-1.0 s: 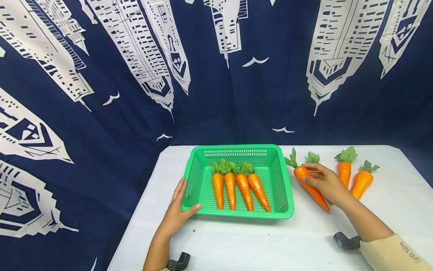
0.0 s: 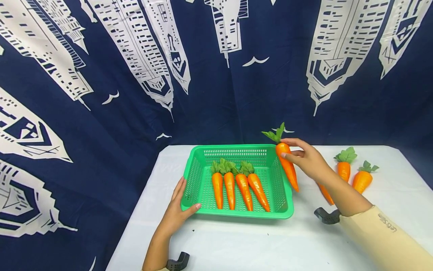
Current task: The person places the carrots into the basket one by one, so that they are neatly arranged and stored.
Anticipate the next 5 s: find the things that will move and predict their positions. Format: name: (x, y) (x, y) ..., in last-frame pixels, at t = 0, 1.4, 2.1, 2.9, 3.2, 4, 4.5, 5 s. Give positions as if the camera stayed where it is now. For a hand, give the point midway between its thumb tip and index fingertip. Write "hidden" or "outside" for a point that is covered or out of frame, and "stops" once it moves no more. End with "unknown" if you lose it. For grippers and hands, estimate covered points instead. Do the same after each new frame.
orange toy carrot with green leaves: (288, 163) (235, 171) (236, 184) stops
right hand: (285, 147) (236, 157) (237, 171) (239, 168) (244, 155) (272, 140) (299, 142) (317, 153)

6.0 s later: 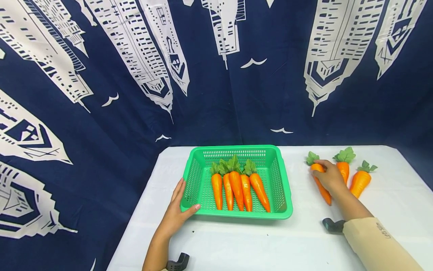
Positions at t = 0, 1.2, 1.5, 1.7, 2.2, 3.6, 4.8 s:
orange toy carrot with green leaves: (321, 183) (298, 158) (284, 156) (275, 155) (252, 160) (253, 186) (253, 186)
right hand: (319, 166) (301, 139) (287, 136) (277, 136) (255, 144) (252, 157) (315, 140)

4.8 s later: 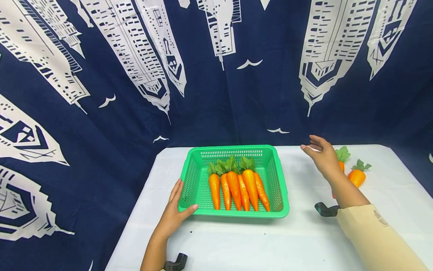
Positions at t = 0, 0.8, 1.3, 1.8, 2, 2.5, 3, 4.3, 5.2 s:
orange toy carrot with green leaves: (340, 170) (336, 179) (332, 177) (325, 174) (321, 169) (302, 156) (271, 151) (239, 185) (239, 187)
right hand: (311, 139) (340, 155) (334, 161) (331, 161) (327, 154) (307, 139) (276, 136) (241, 171) (262, 148)

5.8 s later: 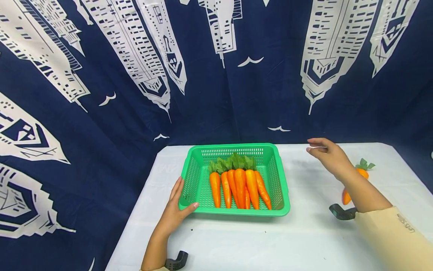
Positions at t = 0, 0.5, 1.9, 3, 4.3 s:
plump orange toy carrot with green leaves: (356, 184) (356, 184) (334, 171) (255, 167) (241, 184)
right hand: (311, 143) (356, 156) (343, 157) (259, 154) (245, 171)

